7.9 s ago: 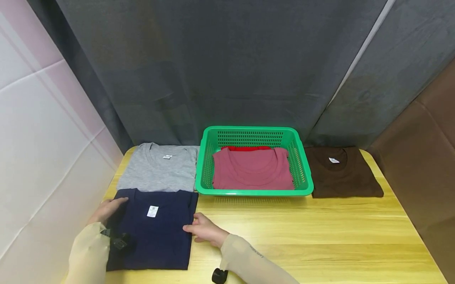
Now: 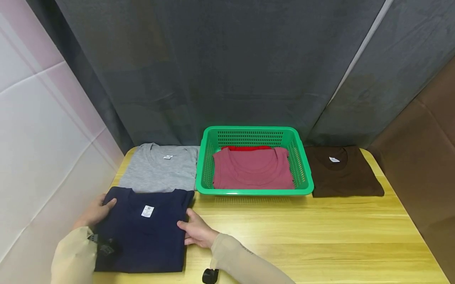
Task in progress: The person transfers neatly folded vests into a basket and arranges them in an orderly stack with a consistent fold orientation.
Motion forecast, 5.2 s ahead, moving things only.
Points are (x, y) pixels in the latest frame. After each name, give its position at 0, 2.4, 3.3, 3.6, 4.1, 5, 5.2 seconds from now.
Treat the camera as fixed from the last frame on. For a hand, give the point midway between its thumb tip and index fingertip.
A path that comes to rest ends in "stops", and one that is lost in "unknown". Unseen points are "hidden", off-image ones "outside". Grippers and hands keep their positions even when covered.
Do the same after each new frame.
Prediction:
folded navy blue vest: (141, 229) (138, 213) (147, 205) (151, 202) (156, 199) (172, 194) (176, 193)
left hand: (105, 195) (104, 177) (113, 169) (117, 168) (120, 164) (134, 161) (137, 159)
right hand: (169, 216) (169, 203) (179, 196) (183, 192) (188, 187) (202, 179) (206, 178)

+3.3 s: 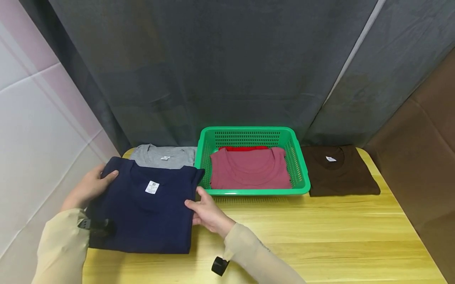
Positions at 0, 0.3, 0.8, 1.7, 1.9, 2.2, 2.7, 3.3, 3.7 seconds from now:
folded navy blue vest: (144, 206) (148, 203) (153, 200) (169, 195) (173, 194) (178, 191) (187, 189) (199, 188) hidden
left hand: (109, 170) (114, 169) (116, 165) (130, 162) (134, 161) (139, 159) (147, 157) (157, 154) unknown
right hand: (176, 196) (180, 193) (185, 188) (199, 180) (203, 179) (208, 176) (216, 175) (226, 172) unknown

